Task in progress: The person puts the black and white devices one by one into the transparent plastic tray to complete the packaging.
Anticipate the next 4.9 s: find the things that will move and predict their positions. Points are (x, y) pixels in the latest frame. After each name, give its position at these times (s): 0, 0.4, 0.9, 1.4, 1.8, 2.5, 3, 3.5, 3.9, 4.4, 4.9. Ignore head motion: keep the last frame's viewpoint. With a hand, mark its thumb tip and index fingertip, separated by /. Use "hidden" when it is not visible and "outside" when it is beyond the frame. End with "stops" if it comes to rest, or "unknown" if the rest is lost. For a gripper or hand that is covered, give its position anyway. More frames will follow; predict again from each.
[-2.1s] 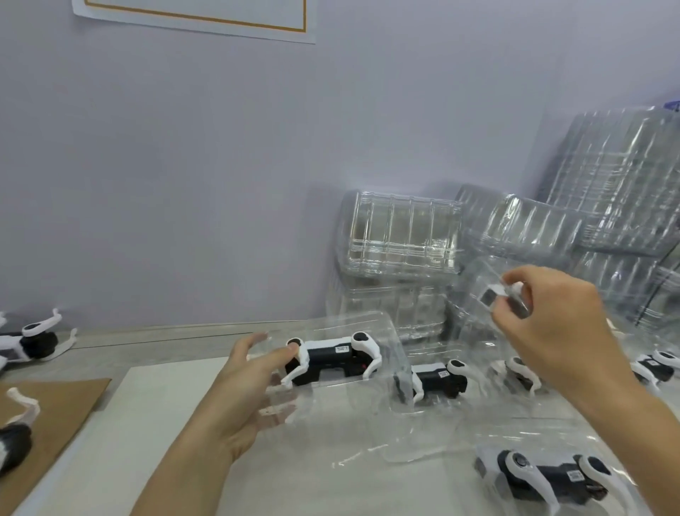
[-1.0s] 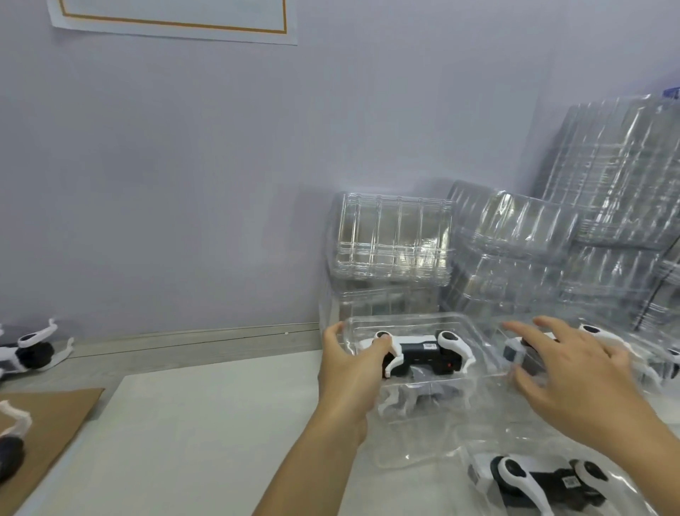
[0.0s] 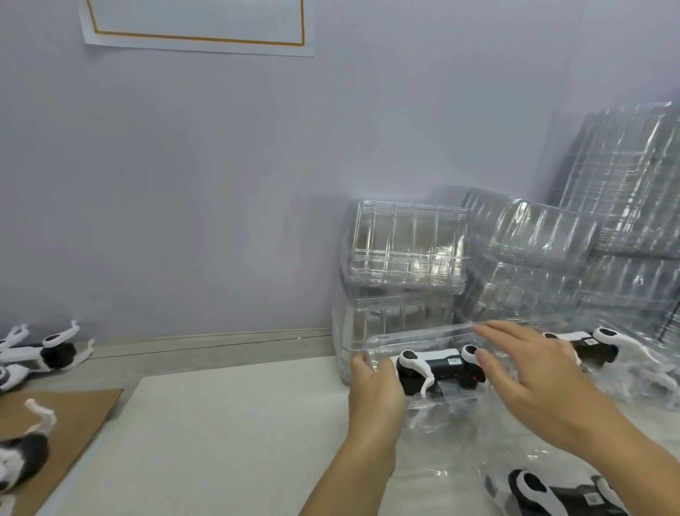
black and white robot dog: (441, 369) (456, 351) (440, 353) (435, 357) (439, 351) stops
clear plastic tray: (438, 372) (454, 358) (441, 360) (438, 365) (446, 358) stops
clear plastic tray: (408, 243) (408, 243) (408, 243) (408, 243) (408, 243) (410, 241) (408, 240) (410, 223) (420, 180) (317, 209) (185, 367)
left hand: (388, 360)/(373, 341) (404, 342)/(402, 339) (371, 369)/(378, 368) (376, 345)/(359, 326) (373, 311)/(352, 302) (369, 249)/(362, 257) (363, 249)/(349, 240) (366, 252)/(356, 246) (366, 255)/(359, 239) (241, 263)/(269, 267) (144, 386)/(138, 400)
right hand: (476, 348)/(467, 322) (490, 332)/(475, 331) (481, 334)/(480, 351) (466, 338)/(455, 330) (398, 246)/(403, 205) (363, 217)/(365, 202) (361, 212)/(363, 206) (375, 177)/(376, 175) (396, 144)/(394, 144) (308, 261)/(305, 253) (271, 352)/(270, 335)

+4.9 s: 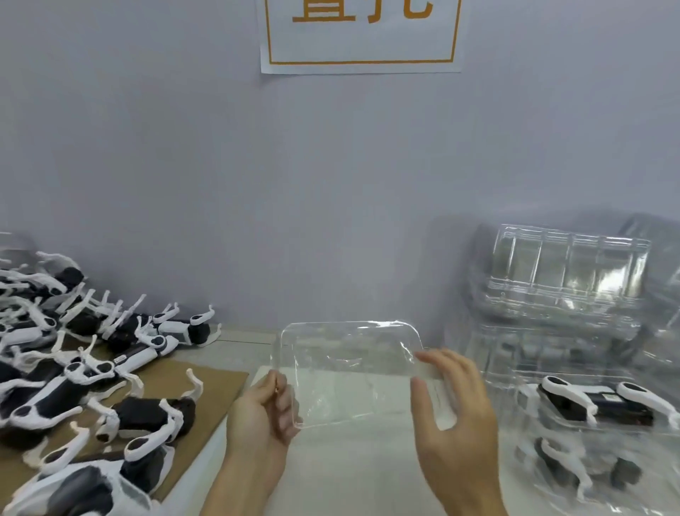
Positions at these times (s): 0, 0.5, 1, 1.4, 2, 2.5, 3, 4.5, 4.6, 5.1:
clear plastic tray: (353, 372) (389, 457) (395, 458) (395, 458) (395, 458) (395, 458) (395, 458) (388, 459) stops
black and white robot dog: (149, 415) (149, 415) (140, 411) (203, 372) (331, 342) (408, 368) (396, 357) (390, 410) (389, 411) (388, 419)
left hand: (278, 377)/(277, 389) (293, 401)/(297, 398) (201, 417)/(195, 384) (212, 346)/(218, 343) (303, 325)/(305, 335) (413, 359)/(411, 356) (369, 351)/(363, 334) (333, 389)/(346, 388) stops
right hand: (412, 370)/(411, 352) (427, 415)/(429, 376) (428, 393)/(425, 367) (429, 396)/(421, 375) (418, 379)/(403, 362) (401, 372)/(405, 348) (432, 367)/(414, 347) (398, 414)/(385, 390) (398, 413)/(382, 390) (390, 424)/(387, 424)

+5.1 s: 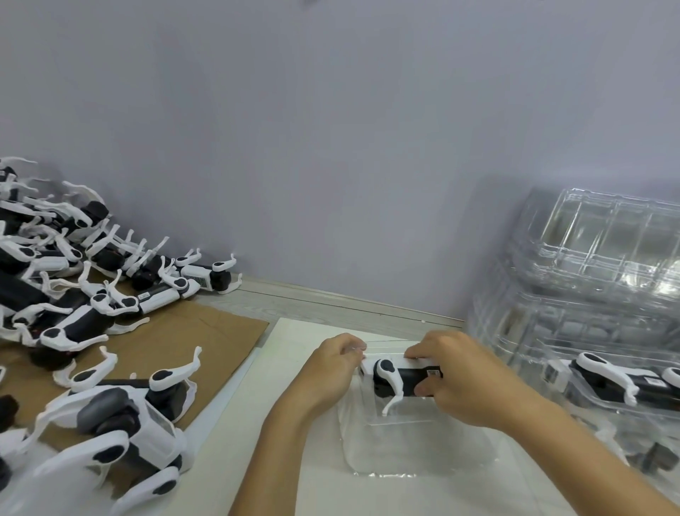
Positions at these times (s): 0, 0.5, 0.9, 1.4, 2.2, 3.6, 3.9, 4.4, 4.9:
clear plastic tray: (414, 413) (419, 411) (412, 411) (422, 412) (422, 409) (427, 352) (425, 351) (436, 343) (429, 341)
black and white robot dog: (412, 380) (417, 387) (415, 388) (419, 386) (418, 387) (416, 346) (413, 346) (423, 339) (416, 340)
left hand: (355, 347)/(368, 344) (356, 349)/(371, 342) (357, 348)/(369, 343) (356, 348)/(369, 344) (398, 356)/(371, 342) (402, 336)/(368, 284) (393, 335)/(367, 289) (445, 441)/(456, 299) (439, 398)/(429, 312)
right hand: (415, 385)/(415, 384) (455, 378)/(435, 368) (395, 373)/(388, 348) (388, 381)/(382, 391) (456, 361)/(453, 337) (457, 346)/(476, 314) (447, 357)/(464, 319) (454, 340)/(483, 325) (476, 331)/(456, 329)

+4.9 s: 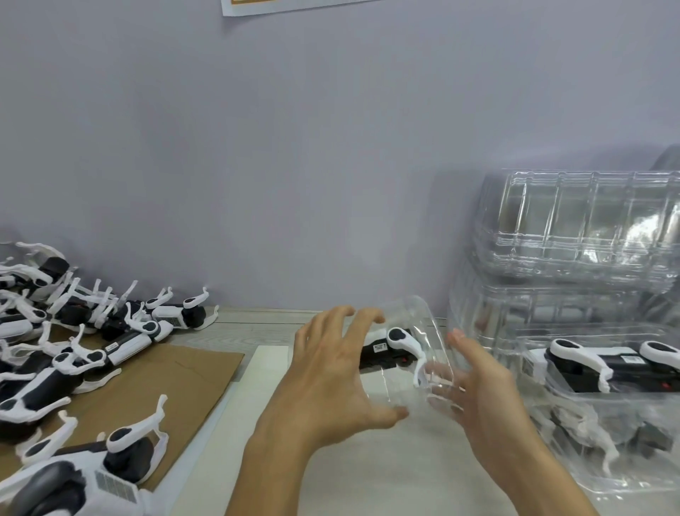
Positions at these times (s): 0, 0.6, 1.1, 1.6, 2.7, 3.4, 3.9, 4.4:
clear plastic tray: (382, 356) (348, 344) (332, 329) (341, 329) (377, 388) (374, 417) (361, 386) (383, 372)
black and white robot dog: (380, 353) (348, 328) (354, 329) (364, 334) (386, 387) (375, 400) (362, 378) (376, 354)
left hand: (411, 413)/(391, 321) (348, 339)/(342, 320) (299, 321)/(354, 314) (299, 332)/(354, 316) (415, 447)/(395, 371) (337, 362)/(315, 390) (344, 372)/(325, 352) (348, 352)/(341, 341)
right hand: (443, 333)/(427, 333) (481, 329)/(448, 317) (395, 337)/(398, 319) (402, 344)/(399, 325) (406, 362)/(422, 351) (405, 375)/(425, 353) (401, 346)/(394, 343) (559, 515)/(542, 439)

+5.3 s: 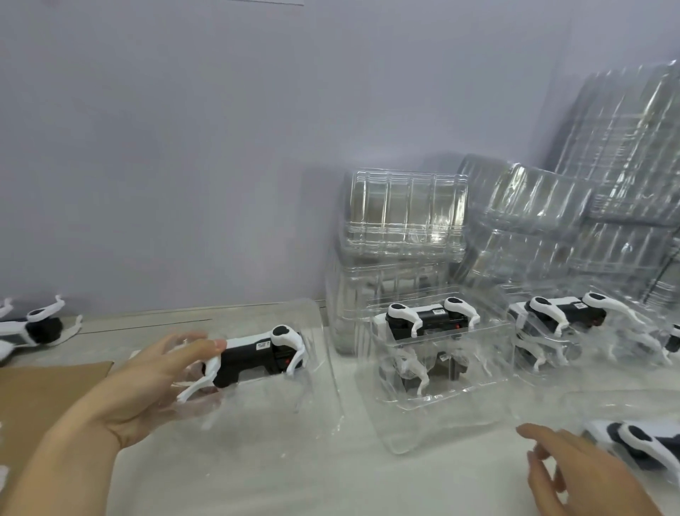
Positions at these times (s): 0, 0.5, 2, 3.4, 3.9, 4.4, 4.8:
clear plastic tray: (255, 372) (223, 386) (381, 386) (412, 368) stops
black and white robot dog: (251, 357) (219, 374) (378, 369) (409, 361) stops
left hand: (224, 358)/(223, 342) (202, 370)/(195, 368) (358, 351)/(318, 338) (341, 343)/(356, 333) (301, 323)/(311, 318) (364, 217)/(348, 218) (356, 224)/(349, 216)
right hand: (519, 476)/(521, 461) (344, 433)/(331, 391) (423, 358)/(419, 322) (399, 312)/(388, 285) (361, 207)/(367, 174) (364, 196)/(365, 176) (362, 186)/(365, 185)

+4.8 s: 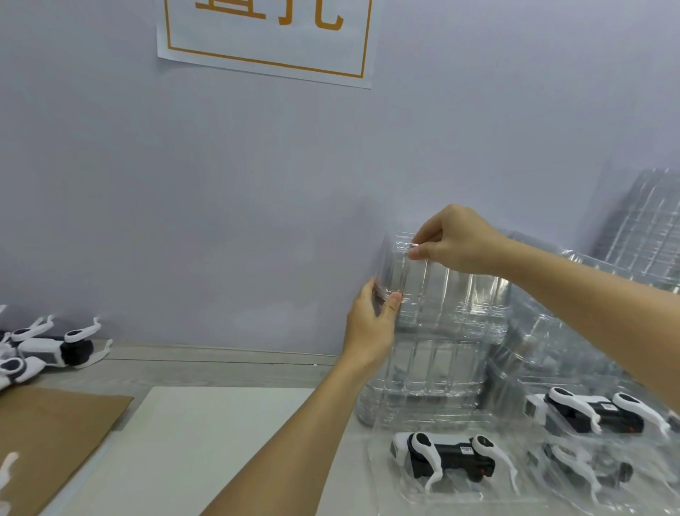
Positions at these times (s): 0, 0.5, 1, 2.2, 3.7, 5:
clear plastic tray: (450, 285) (452, 281) (454, 254) (241, 404) (280, 396) (264, 392)
black and white robot dog: (57, 351) (57, 351) (57, 351) (57, 351) (117, 314) (167, 402)
left hand: (397, 290)/(389, 280) (394, 290)/(386, 281) (393, 291)/(389, 286) (132, 392)/(138, 403) (120, 293)/(134, 294) (171, 348)/(183, 370)
right hand: (408, 254)/(410, 254) (410, 246)/(412, 245) (424, 213)/(424, 217) (293, 397)/(306, 368) (317, 410)/(325, 388) (314, 414)/(311, 396)

